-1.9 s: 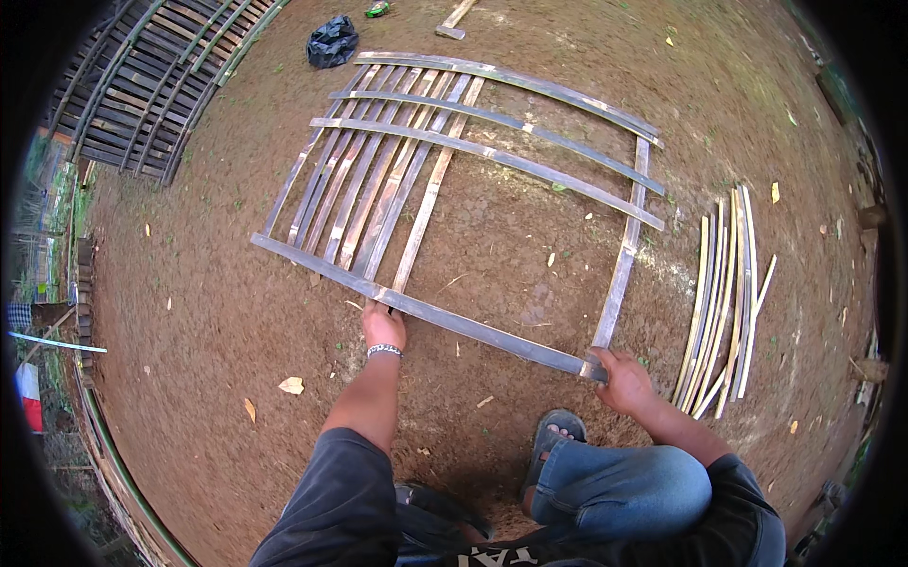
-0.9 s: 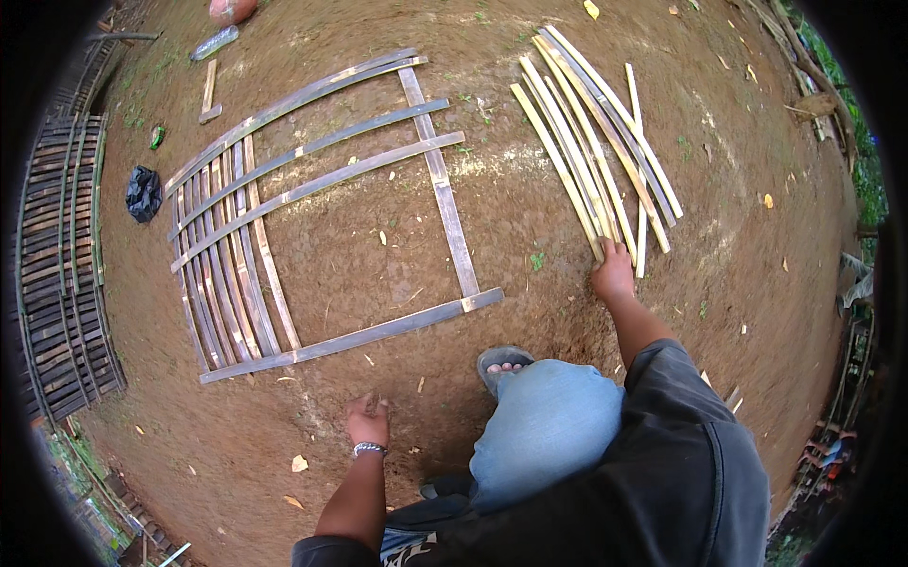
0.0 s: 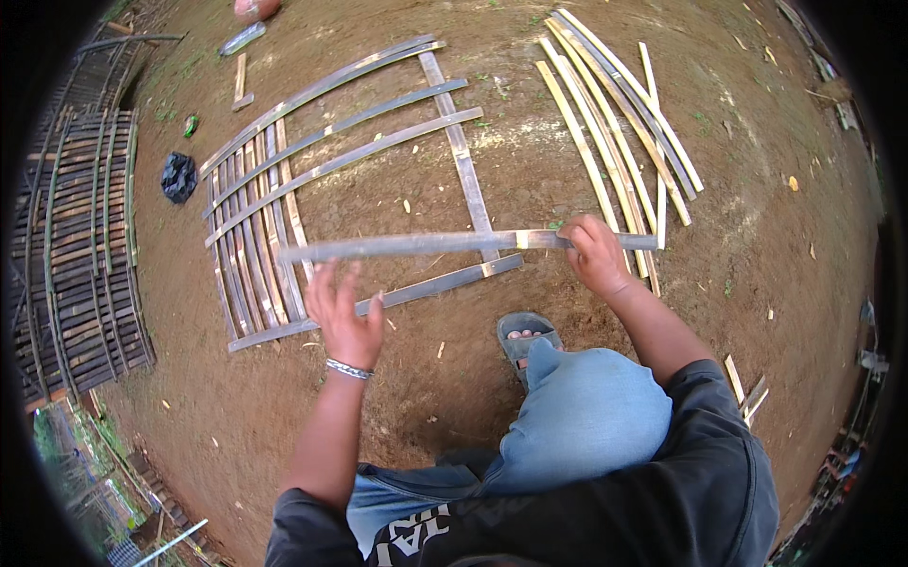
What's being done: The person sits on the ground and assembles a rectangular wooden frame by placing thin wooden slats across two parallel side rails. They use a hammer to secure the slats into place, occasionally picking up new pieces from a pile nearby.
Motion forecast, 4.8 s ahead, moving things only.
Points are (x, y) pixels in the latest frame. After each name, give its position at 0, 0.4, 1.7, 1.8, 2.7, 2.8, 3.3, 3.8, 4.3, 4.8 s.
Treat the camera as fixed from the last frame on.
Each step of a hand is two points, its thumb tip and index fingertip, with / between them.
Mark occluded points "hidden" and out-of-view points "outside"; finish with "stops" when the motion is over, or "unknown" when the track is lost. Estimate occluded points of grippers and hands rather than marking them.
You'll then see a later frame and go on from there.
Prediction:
bamboo rail frame: (349, 203) (349, 203) (318, 221) (319, 221) (327, 222) (326, 221) (324, 222) (326, 220) (327, 219) (333, 213)
blue-grey bamboo slat: (475, 241) (415, 350) (339, 292) (337, 291) (313, 218) stops
left hand: (371, 293)/(353, 265) (305, 454)/(298, 441) (360, 414)/(353, 412) (364, 391)/(358, 390) (356, 318)/(345, 315) (358, 319)/(346, 316) (353, 310)/(349, 313) (360, 311)/(359, 317) (358, 302)/(348, 305) (361, 300)/(350, 304)
right hand: (573, 244)/(566, 234) (501, 301)/(481, 287) (518, 269)/(503, 252) (518, 271)/(505, 253) (517, 275)/(501, 258) stops

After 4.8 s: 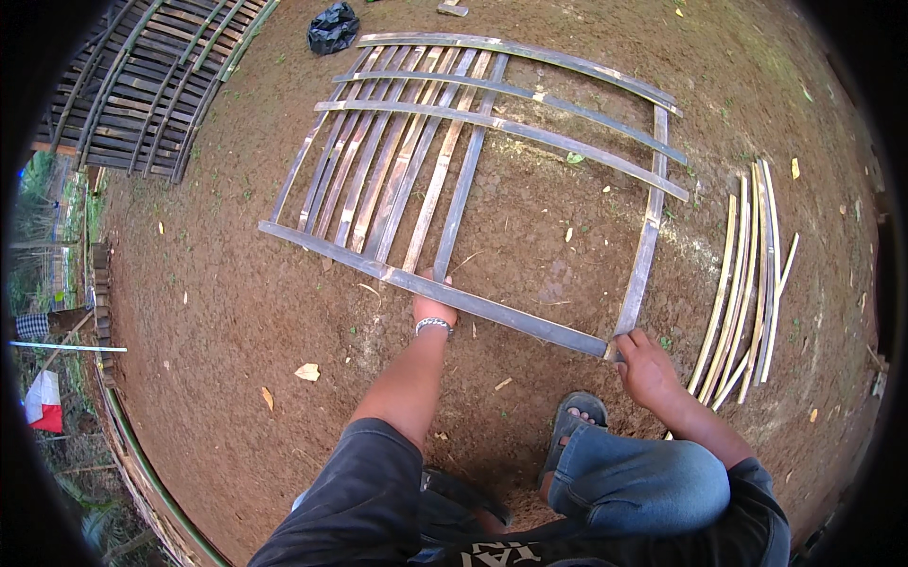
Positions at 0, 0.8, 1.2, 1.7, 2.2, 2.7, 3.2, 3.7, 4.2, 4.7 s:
tan and brown bamboo slat: (725, 295) (725, 295) (711, 322) (704, 328) (652, 278) (653, 272) (445, 438) (462, 354) (492, 199) (487, 193)
left hand: (449, 279)/(432, 274) (436, 355)/(420, 333) (454, 352)/(463, 328) (520, 372)/(530, 349) (539, 372)/(542, 345) (494, 416)/(479, 403) (281, 468)/(273, 464) (353, 431)/(342, 424) (473, 303)/(459, 299) (448, 325)/(436, 316)

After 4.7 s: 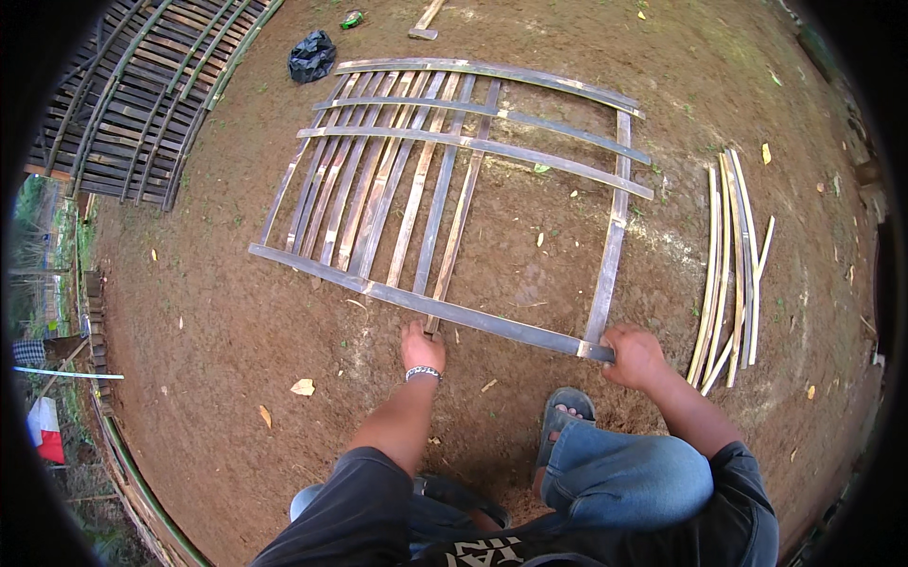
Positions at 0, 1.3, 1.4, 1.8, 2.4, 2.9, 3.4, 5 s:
left hand: (434, 334)/(422, 326) (438, 322)/(430, 323) (436, 320)/(428, 321) (422, 308)/(413, 312) (393, 298)/(388, 301) (376, 296)/(374, 296) (405, 305)/(392, 303) (418, 315)/(406, 317)

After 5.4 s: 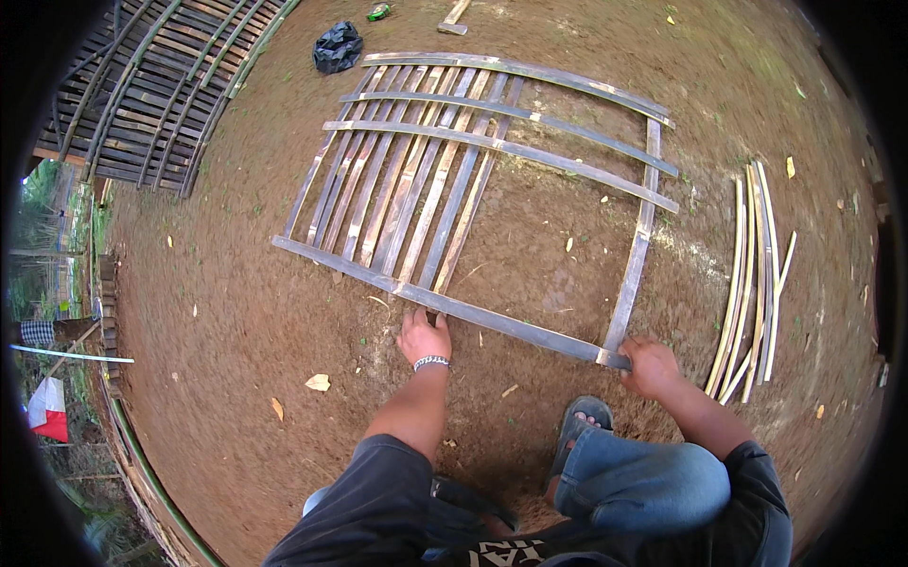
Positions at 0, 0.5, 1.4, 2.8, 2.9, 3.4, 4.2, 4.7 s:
bamboo rail frame: (477, 198) (512, 201) (512, 201) (484, 194) (481, 194) (496, 196) stops
dark purplish bamboo slat: (735, 286) (735, 286) (733, 317) (434, 441) (453, 449) (503, 340) (497, 222) (506, 208)
left hand: (440, 317)/(422, 315) (456, 371)/(442, 360) (514, 399)/(510, 383) (310, 465)/(308, 446) (326, 470)/(326, 451) (418, 415)/(414, 395) (452, 339)/(442, 320) (471, 325)/(454, 311)
right hand: (626, 377)/(627, 355) (676, 359)/(688, 348) (700, 397)/(704, 386) (611, 364)/(612, 342) (611, 366)/(613, 342) (644, 378)/(646, 356) (635, 384)/(638, 359) (634, 385)/(638, 360)

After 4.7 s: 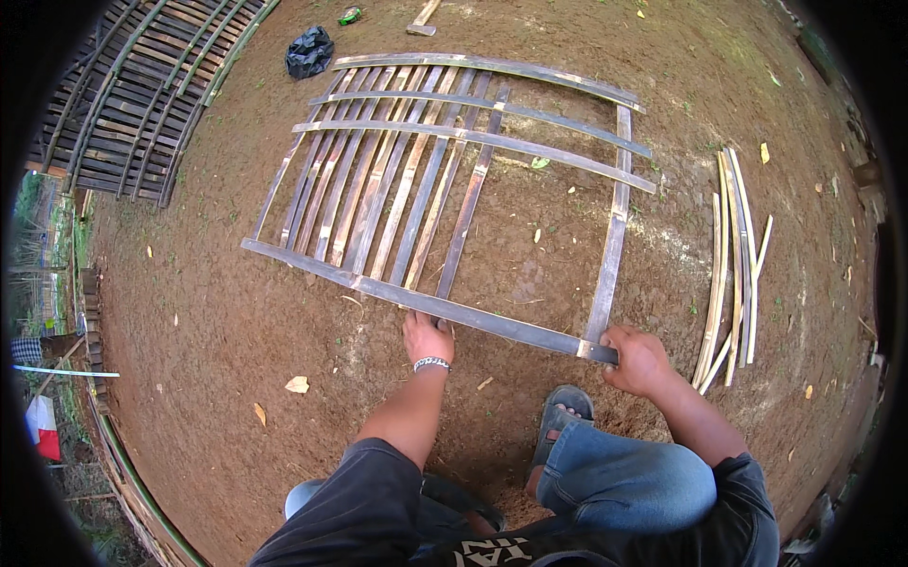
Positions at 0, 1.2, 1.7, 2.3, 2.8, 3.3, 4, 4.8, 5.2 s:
bamboo rail frame: (454, 193) (451, 192) (448, 191) (452, 190) (450, 190) (452, 191) (473, 193) stops
narrow tan bamboo slat: (715, 298) (715, 298) (715, 298) (715, 298) (715, 298) (715, 298) (715, 298) (707, 315) (706, 330)
left hand: (441, 321)/(423, 308) (432, 320)/(422, 305) (431, 319)/(422, 308) (431, 321)/(423, 309) (430, 322)/(422, 312) (431, 320)/(422, 309) (438, 377)/(427, 359) (475, 383)/(475, 363) (480, 378)/(482, 358)
right hand: (608, 371)/(610, 345) (607, 371)/(607, 345) (607, 371)/(607, 345) (608, 370)/(606, 344) (605, 371)/(606, 345) (607, 370)/(606, 347) (637, 345)/(646, 327) (687, 381)/(692, 376) (678, 384)/(690, 381)

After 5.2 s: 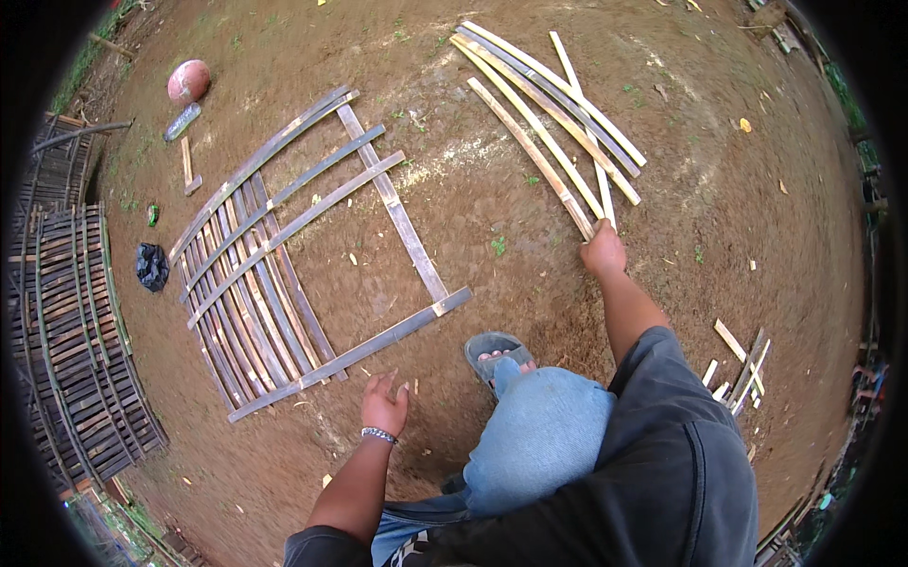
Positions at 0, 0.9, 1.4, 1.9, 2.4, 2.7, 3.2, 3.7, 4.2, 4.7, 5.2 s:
bamboo rail frame: (312, 261) (312, 261) (312, 261) (312, 261) (293, 274) (293, 273) (293, 271) (294, 271) (287, 275) stops
narrow tan bamboo slat: (559, 184) (535, 190) stops
wide yellow bamboo slat: (559, 113) (540, 108) (505, 171) (474, 241) (375, 399) (360, 404) (360, 411) (372, 450) (399, 467) (344, 303) (327, 269)
left hand: (404, 387)/(395, 373) (396, 414)/(387, 403) (434, 377)/(423, 363) (457, 373)/(435, 354) (370, 530)/(355, 518) (368, 548)/(353, 538) (384, 555)/(382, 543) outside/(396, 558) outside/(391, 563) (387, 416)/(371, 408) (384, 373)/(365, 370)
right hand: (589, 244)/(599, 230) (618, 192)/(620, 183) (508, 266)/(507, 259) (470, 356)/(474, 360) (462, 310)/(448, 291) (465, 297)/(451, 288) (464, 299)/(452, 287) (464, 295)/(451, 290) (462, 303)/(447, 291) stops

